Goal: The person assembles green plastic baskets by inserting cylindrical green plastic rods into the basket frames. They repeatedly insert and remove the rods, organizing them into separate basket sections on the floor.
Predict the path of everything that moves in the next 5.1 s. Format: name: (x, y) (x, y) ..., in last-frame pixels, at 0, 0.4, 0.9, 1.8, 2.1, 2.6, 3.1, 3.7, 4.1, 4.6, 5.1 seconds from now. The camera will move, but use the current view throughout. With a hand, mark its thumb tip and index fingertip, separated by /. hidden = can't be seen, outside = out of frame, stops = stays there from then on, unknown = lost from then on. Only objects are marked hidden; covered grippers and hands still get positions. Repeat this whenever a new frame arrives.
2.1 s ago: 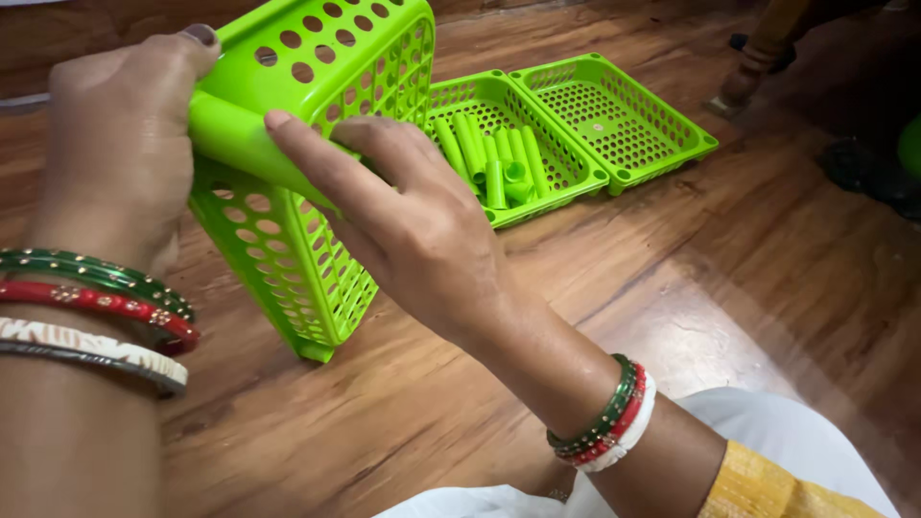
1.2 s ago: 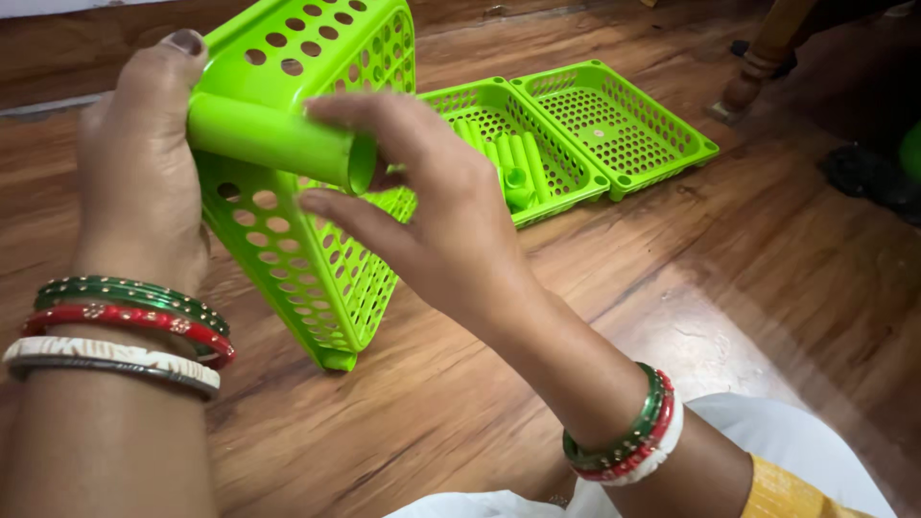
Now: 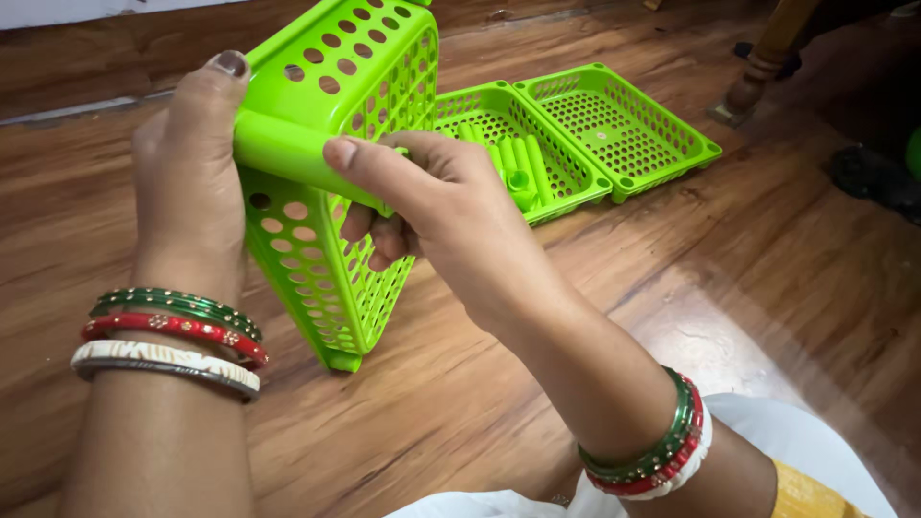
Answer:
right hand: (343, 148)/(329, 185) (337, 202)/(330, 134) (352, 140)/(347, 192) (308, 198)/(353, 113) (335, 158)/(340, 167) (330, 199)/(337, 115) (335, 201)/(349, 149) (341, 162)/(351, 175) (320, 189)/(335, 107) (365, 196)/(345, 117) (335, 173)/(335, 135)

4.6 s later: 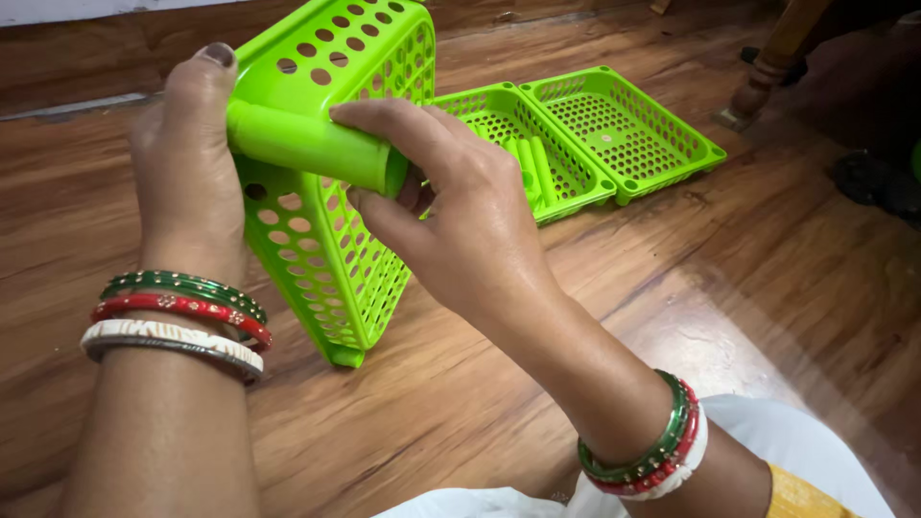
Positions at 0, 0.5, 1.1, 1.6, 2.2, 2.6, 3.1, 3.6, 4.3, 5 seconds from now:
green perforated plastic basket: (334, 184) (338, 183) (337, 184) (333, 184) (330, 184) (336, 184) (335, 182) (358, 179) (342, 203) (328, 285)
short green plastic tube: (319, 150) (320, 150) (321, 152) (319, 149) (319, 150) (318, 166) (363, 131) (381, 143) (420, 211) (438, 211)
left hand: (213, 57)/(251, 92) (219, 60)/(256, 96) (214, 59)/(255, 93) (210, 58)/(247, 91) (210, 60)/(245, 98) (213, 60)/(249, 99) (212, 66)/(246, 103) (258, 74)/(296, 104) (386, 181)/(366, 162) (468, 337)/(431, 315)
right hand: (367, 194)/(348, 115) (337, 170)/(338, 133) (341, 152)/(347, 179) (313, 200)/(361, 105) (351, 189)/(326, 109) (353, 141)/(342, 147) (391, 161)/(377, 87) (432, 85)/(416, 113) (438, 149)/(406, 166) (464, 196)/(449, 200)

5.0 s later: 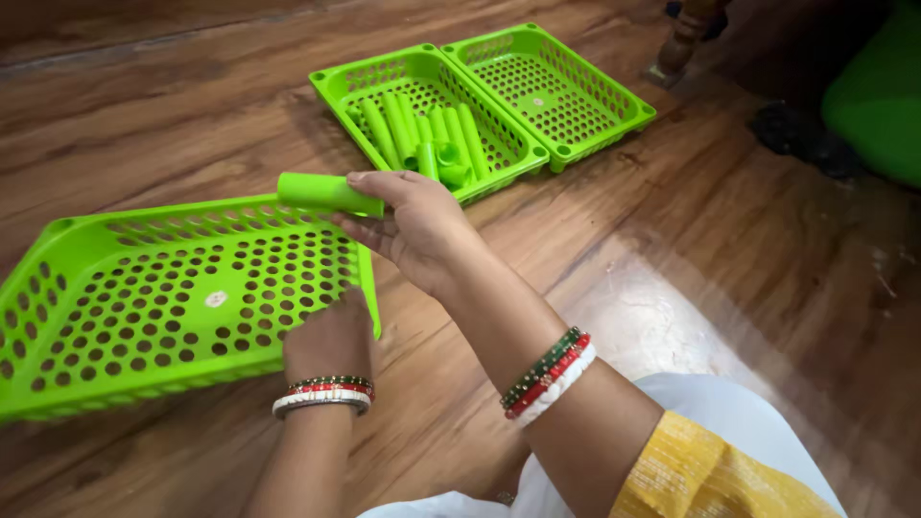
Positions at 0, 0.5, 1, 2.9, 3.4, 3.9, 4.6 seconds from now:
green perforated plastic basket: (194, 299) (246, 305) (246, 305) hidden hidden (257, 262) hidden
green perforated plastic basket: (424, 127) (424, 127) (424, 127) (435, 127) (380, 157) (354, 172) (349, 164)
short green plastic tube: (331, 194) (423, 155) (260, 218) stops
left hand: (395, 331)/(350, 311) (366, 152)/(362, 148) (359, 122)/(364, 149) unknown
right hand: (361, 174)/(348, 179) (454, 148)/(447, 156) (467, 117)/(457, 124) (440, 225)/(423, 194) (393, 268)/(376, 240) (413, 217)/(393, 204) (534, 144)/(535, 115)

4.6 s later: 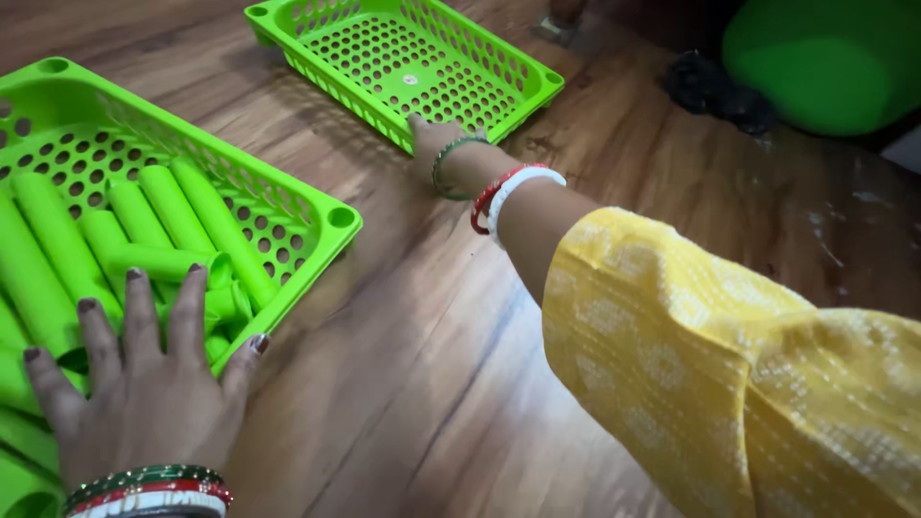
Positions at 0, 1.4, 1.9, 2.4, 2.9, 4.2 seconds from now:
green perforated plastic basket: (122, 245) (122, 232) (101, 258) (88, 276) (102, 277) (121, 274)
green perforated plastic basket: (407, 72) (368, 151) (343, 179) (264, 296) stops
left hand: (254, 340)/(183, 267) (173, 354)/(98, 298) (73, 442)/outside outside outside outside/(74, 510)
right hand: (417, 153)/(414, 115) (357, 250)/(345, 230) (305, 300)/(309, 256) (262, 367)/(255, 290) (295, 363)/(282, 292) (312, 418)/(295, 354)

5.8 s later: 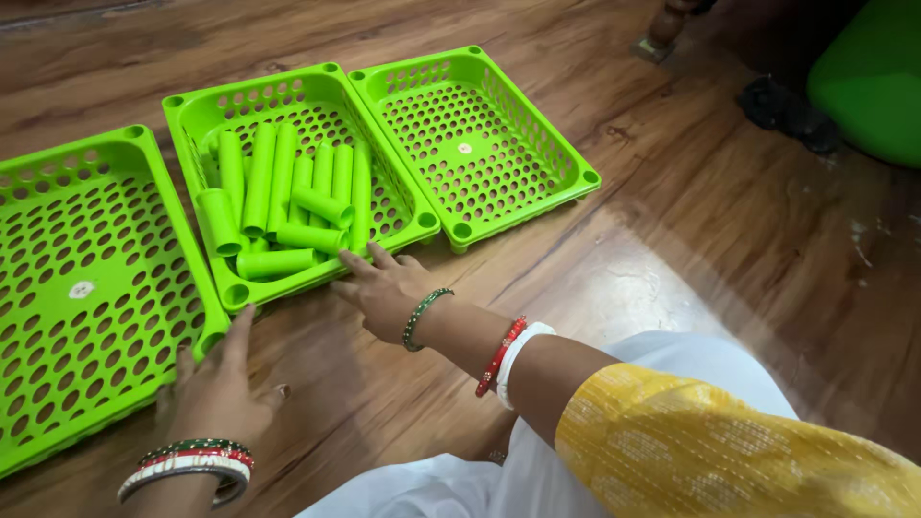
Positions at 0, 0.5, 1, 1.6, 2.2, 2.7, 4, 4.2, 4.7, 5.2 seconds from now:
green perforated plastic basket: (79, 295) (82, 281) (61, 287) (83, 271) (67, 283) (18, 208) (42, 210) (51, 204) (27, 209) outside
green perforated plastic basket: (292, 183) (297, 175) (277, 169) (297, 156) stops
left hand: (285, 390)/(242, 304) (311, 372)/(262, 290) (287, 344)/(256, 274) (186, 357)/(186, 321) (148, 308)/(159, 263) outside (90, 6)/outside (106, 13)/outside (98, 37)/outside outside
right hand: (375, 315)/(336, 284) (357, 314)/(319, 284) (369, 287)/(363, 276) (347, 275)/(350, 261) (245, 300)/(244, 221) (165, 240)/(146, 117) (276, 240)/(270, 216) (268, 240)/(264, 213) (255, 240)/(249, 201) (245, 208)/(232, 127)

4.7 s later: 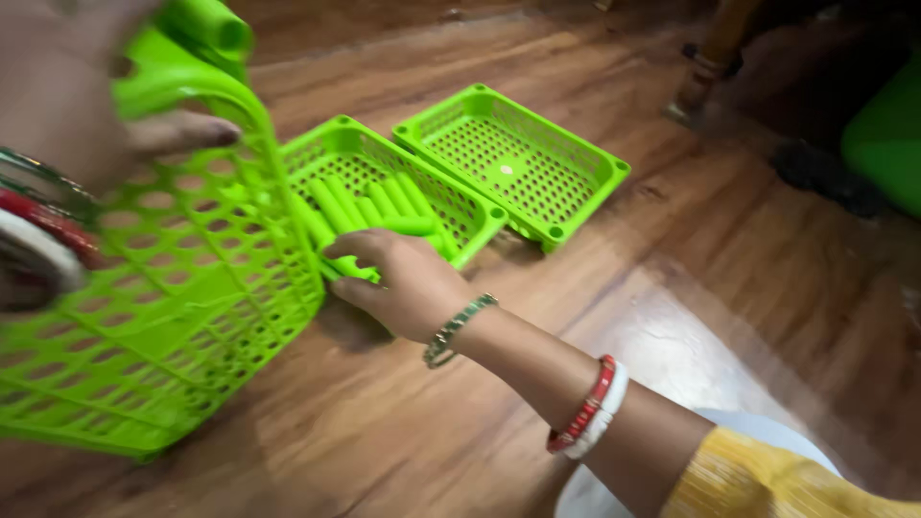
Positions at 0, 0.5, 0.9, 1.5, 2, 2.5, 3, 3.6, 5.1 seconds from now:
green perforated plastic basket: (158, 259) (100, 265) (65, 240) (201, 191) (188, 224) (169, 227) (140, 275) (128, 322) (162, 318)
short green plastic tube: (408, 274) (408, 274) (408, 274) (408, 274) (408, 274) (403, 196) (344, 97) (283, 165) (289, 181)
left hand: (240, 123)/(200, 18) (140, 190)/(28, 7) (167, 176)/(182, 113) (191, 162)/(177, 53) (186, 129)/(114, 2) (190, 133)/(117, 51) (231, 213)/(163, 45) (227, 223)/(180, 35) (252, 228)/(237, 85)
right hand: (336, 288)/(330, 253) (337, 259)/(330, 191) (363, 272)/(361, 229) (416, 283)/(412, 258) (416, 288)/(407, 261) (392, 225)/(407, 183) (335, 123)/(366, 75) (289, 187)/(302, 120) (280, 185)/(309, 133)

